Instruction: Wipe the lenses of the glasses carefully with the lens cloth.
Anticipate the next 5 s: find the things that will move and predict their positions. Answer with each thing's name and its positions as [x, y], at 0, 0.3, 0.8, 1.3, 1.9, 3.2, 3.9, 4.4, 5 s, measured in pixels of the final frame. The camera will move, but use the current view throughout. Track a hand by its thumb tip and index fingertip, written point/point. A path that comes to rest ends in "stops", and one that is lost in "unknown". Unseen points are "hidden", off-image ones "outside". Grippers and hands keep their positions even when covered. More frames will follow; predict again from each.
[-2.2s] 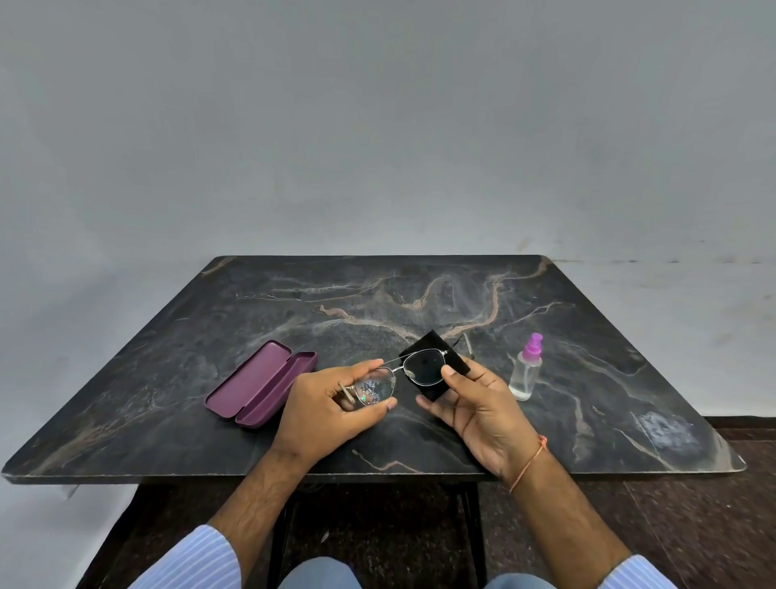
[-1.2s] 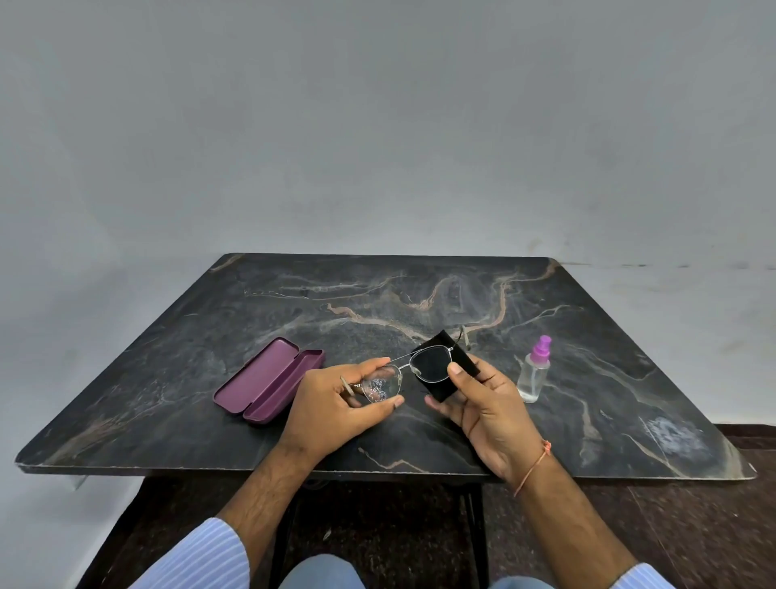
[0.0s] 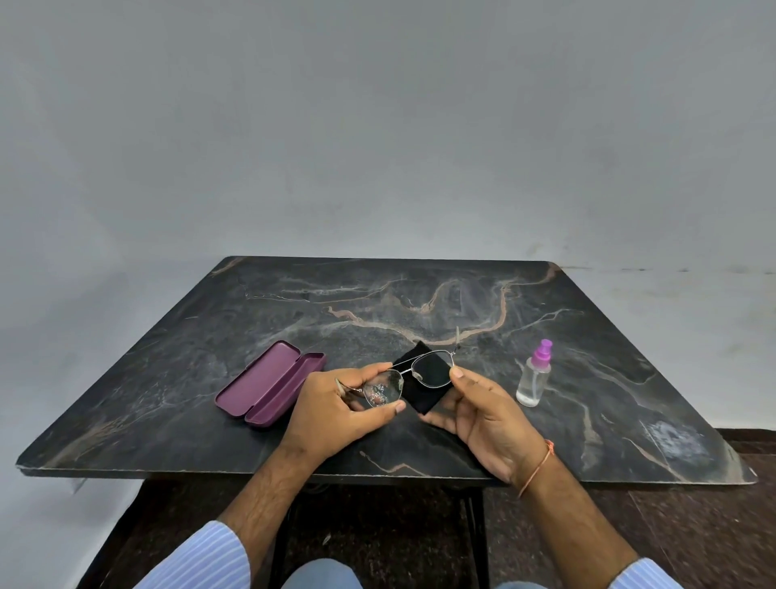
black lens cloth: [423, 378] [437, 386] [423, 378] [391, 380] [399, 390] [395, 385] [391, 396] [396, 395] [403, 392]
left hand: [397, 405]/[393, 362] [397, 399]/[386, 355] [401, 401]/[390, 356] [401, 401]/[391, 352] [398, 399]/[387, 349] [398, 400]/[385, 354] [401, 402]/[387, 350] [402, 404]/[388, 353] [401, 404]/[384, 347]
right hand: [450, 370]/[424, 369] [446, 372]/[433, 372] [453, 366]/[423, 369] [407, 383]/[393, 388] [414, 377]/[395, 382] [409, 379]/[390, 382] [408, 378]/[386, 390] [400, 390]/[392, 388] [405, 383]/[399, 383]

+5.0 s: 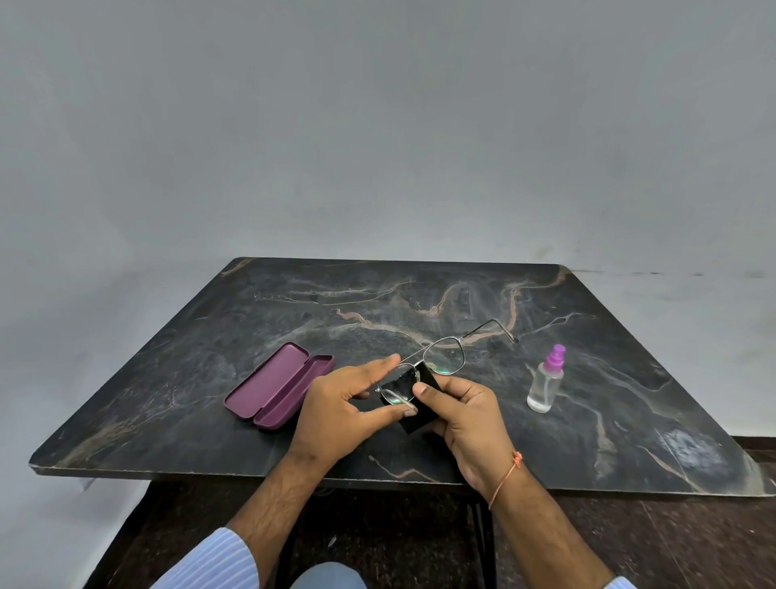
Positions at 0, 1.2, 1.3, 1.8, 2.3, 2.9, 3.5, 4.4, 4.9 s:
metal-framed glasses: [420, 366] [422, 363] [422, 361] [418, 358] [419, 358] [419, 360] [414, 369] [419, 389] [421, 389]
black lens cloth: [412, 396] [408, 379] [407, 377] [401, 388] [399, 389] [399, 390] [487, 383] [452, 387] [450, 382]
left hand: [410, 408]/[393, 351] [405, 402]/[390, 351] [404, 402]/[389, 352] [403, 399]/[386, 349] [404, 398]/[388, 354] [404, 401]/[389, 351] [401, 398]/[391, 359] [411, 418]/[401, 378] [409, 419]/[401, 378]
right hand: [415, 387]/[409, 387] [414, 395]/[408, 371] [413, 393]/[402, 372] [411, 394]/[404, 387] [409, 394]/[397, 384] [414, 397]/[396, 384] [497, 379]/[508, 373] [445, 393]/[441, 391] [445, 385]/[436, 377]

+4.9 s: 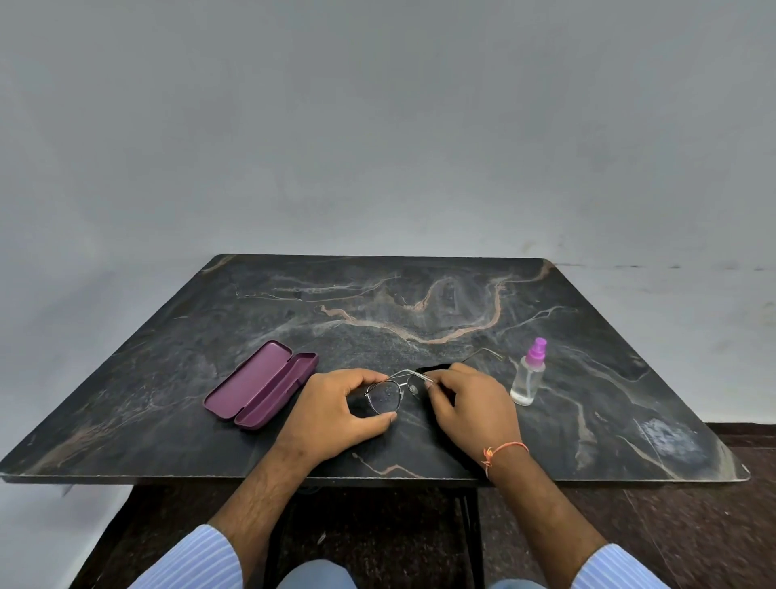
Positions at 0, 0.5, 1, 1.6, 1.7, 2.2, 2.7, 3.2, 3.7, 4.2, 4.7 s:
right hand: [429, 380]/[420, 373] [421, 385]/[412, 379] [433, 379]/[428, 374] [427, 390]/[425, 385] [430, 391]/[431, 389] [432, 393]/[439, 398] [420, 388]/[413, 381] [422, 384]/[413, 371] [427, 377]/[420, 365] [431, 377]/[427, 371] [426, 380]/[419, 370]

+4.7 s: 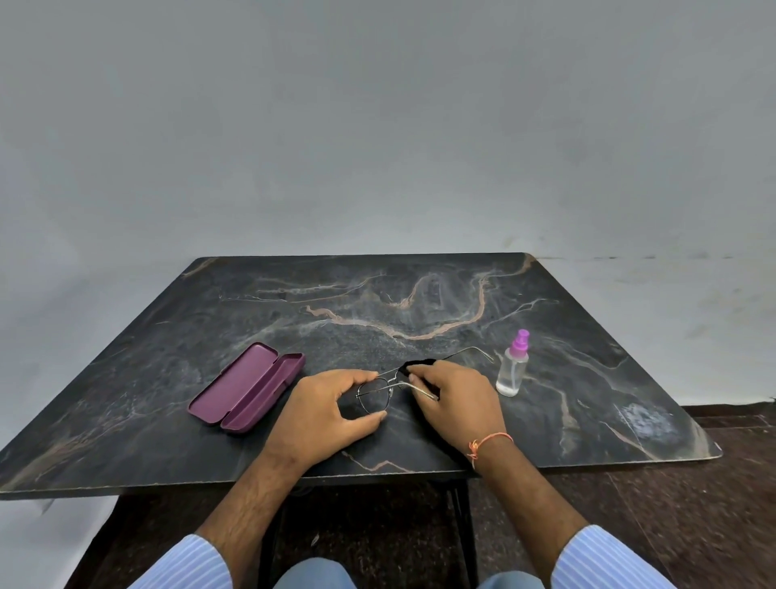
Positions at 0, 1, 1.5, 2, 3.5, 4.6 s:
black lens cloth: [416, 370] [420, 380] [411, 370] [412, 369] [380, 384] [369, 385]
left hand: [382, 415]/[376, 371] [382, 415]/[374, 372] [382, 415]/[374, 372] [382, 412]/[374, 369] [381, 410]/[377, 374] [366, 408]/[383, 380]
right hand: [414, 375]/[406, 366] [418, 386]/[421, 394] [408, 381]/[399, 365] [411, 378]/[402, 366] [385, 390]/[380, 385] [367, 403]/[357, 394]

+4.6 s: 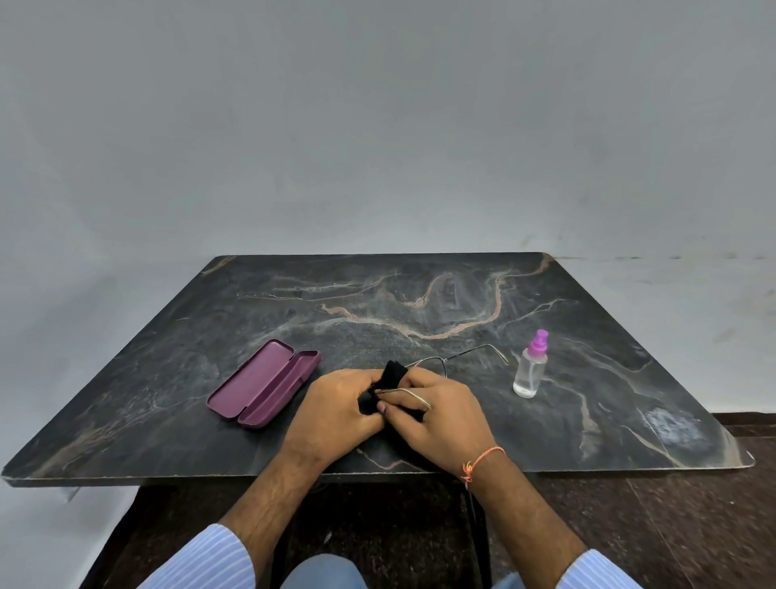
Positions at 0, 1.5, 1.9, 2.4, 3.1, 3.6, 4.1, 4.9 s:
right hand: [382, 401]/[372, 392] [391, 403]/[388, 402] [395, 402]/[395, 404] [385, 399]/[378, 393] [398, 393]/[397, 394] [397, 394]/[400, 399] [400, 387]/[404, 393] [398, 394]/[409, 405]

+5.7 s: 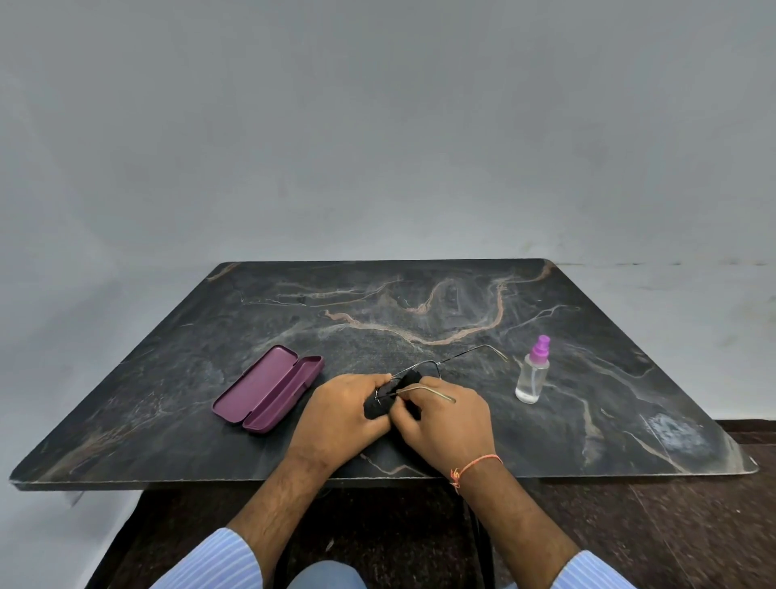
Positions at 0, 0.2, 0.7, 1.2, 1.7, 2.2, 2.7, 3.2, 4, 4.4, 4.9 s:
metal-framed glasses: [407, 375] [406, 374] [387, 340] [404, 348] stops
black lens cloth: [390, 392] [389, 392] [432, 380] [383, 370] [380, 377] [372, 373] [375, 371] [382, 369] [370, 373] [380, 378] [371, 373]
left hand: [388, 415]/[390, 377] [389, 413]/[389, 376] [384, 379]/[367, 345] [393, 387]/[375, 343] stops
right hand: [400, 398]/[403, 403] [401, 403]/[405, 411] [444, 363]/[436, 366] [400, 370]/[393, 359] [394, 371]/[386, 371] [397, 371]/[393, 367] [396, 377]/[392, 364] [397, 376]/[394, 362] [395, 374]/[386, 364] stops

